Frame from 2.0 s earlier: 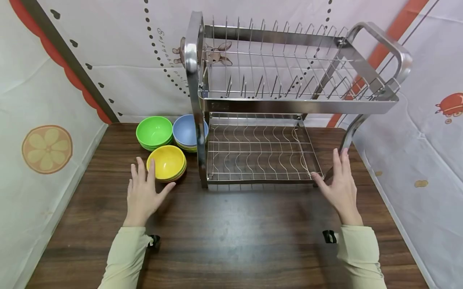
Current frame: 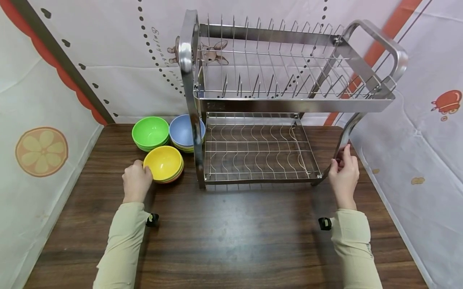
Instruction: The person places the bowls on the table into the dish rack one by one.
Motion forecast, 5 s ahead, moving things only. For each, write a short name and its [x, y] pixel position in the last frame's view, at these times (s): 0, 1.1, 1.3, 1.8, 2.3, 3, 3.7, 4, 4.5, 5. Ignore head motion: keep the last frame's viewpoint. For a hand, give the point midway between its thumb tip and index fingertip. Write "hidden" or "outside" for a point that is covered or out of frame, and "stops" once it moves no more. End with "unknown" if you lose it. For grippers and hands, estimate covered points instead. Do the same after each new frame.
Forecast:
yellow plastic bowl: [163, 163] [163, 163] [163, 163] [162, 163] [165, 166] [175, 187] [201, 198] [211, 198] [225, 198] [229, 195]
left hand: [139, 167] [137, 162] [137, 162] [136, 160] [139, 160] [153, 173] [184, 181] [194, 182] [208, 182] [212, 179]

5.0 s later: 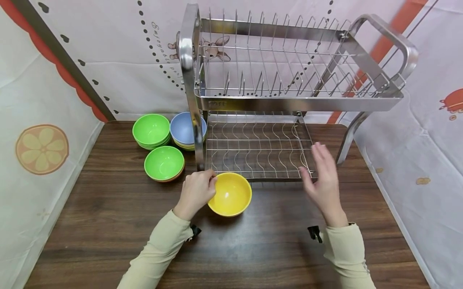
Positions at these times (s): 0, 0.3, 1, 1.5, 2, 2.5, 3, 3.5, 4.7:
yellow plastic bowl: [230, 194] [232, 193] [235, 190] [237, 191] [239, 186] [243, 174] [243, 154] [236, 141] [226, 126]
left hand: [213, 178] [215, 176] [218, 175] [220, 175] [220, 170] [202, 161] [190, 153] [195, 155] [195, 156]
right hand: [304, 157] [251, 191] [234, 212] [237, 213] [241, 208] [243, 194] [241, 169] [235, 151] [232, 121]

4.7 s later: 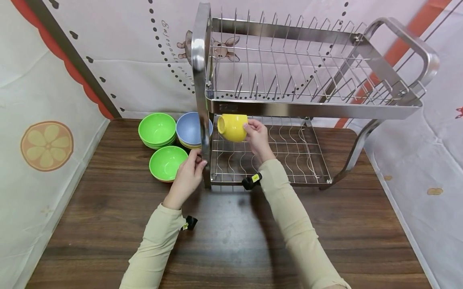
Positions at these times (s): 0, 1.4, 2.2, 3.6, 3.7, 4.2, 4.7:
right hand: [240, 123] [242, 130] [237, 128] [235, 129] [237, 128] [255, 137] [291, 149]

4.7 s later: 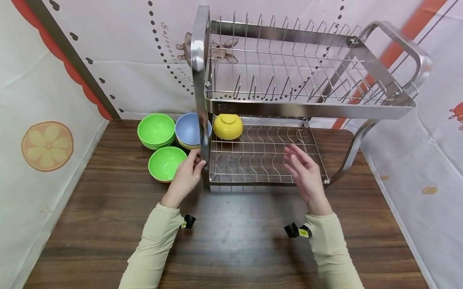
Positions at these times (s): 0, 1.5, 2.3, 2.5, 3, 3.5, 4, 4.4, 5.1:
left hand: [201, 157] [201, 157] [201, 156] [196, 153] [162, 148] [149, 156] [147, 160] stops
right hand: [289, 148] [349, 155] stops

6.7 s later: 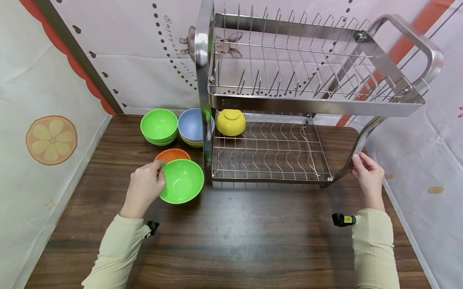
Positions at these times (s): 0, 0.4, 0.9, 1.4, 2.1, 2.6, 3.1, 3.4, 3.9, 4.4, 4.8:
green plastic bowl: [181, 181] [191, 195] [207, 204] [223, 203] [234, 197] [237, 195] [239, 193] [239, 193] [239, 193] [240, 191] [244, 188]
left hand: [158, 168] [172, 179] [189, 187] [204, 188] [214, 182] [217, 180] [220, 179] [221, 179] [221, 178] [224, 176] [225, 172]
right hand: [354, 154] [354, 154] [354, 154] [354, 154] [356, 149] [284, 176] [243, 212] [244, 215] [244, 215] [246, 215] [248, 209]

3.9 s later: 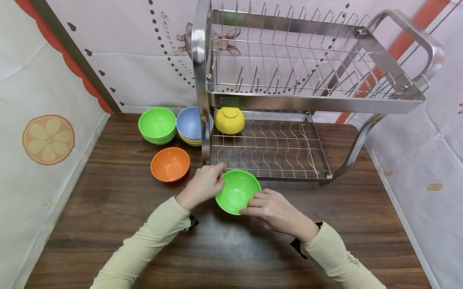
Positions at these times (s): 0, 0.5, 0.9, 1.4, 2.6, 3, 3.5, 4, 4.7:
green plastic bowl: [238, 192] [239, 190] [243, 186] [252, 173] [267, 136] [265, 128] [267, 124] stops
left hand: [220, 177] [223, 175] [224, 171] [199, 163] [202, 149] stops
right hand: [243, 214] [245, 214] [248, 208] [254, 194] [274, 145] [275, 133] [277, 125] stops

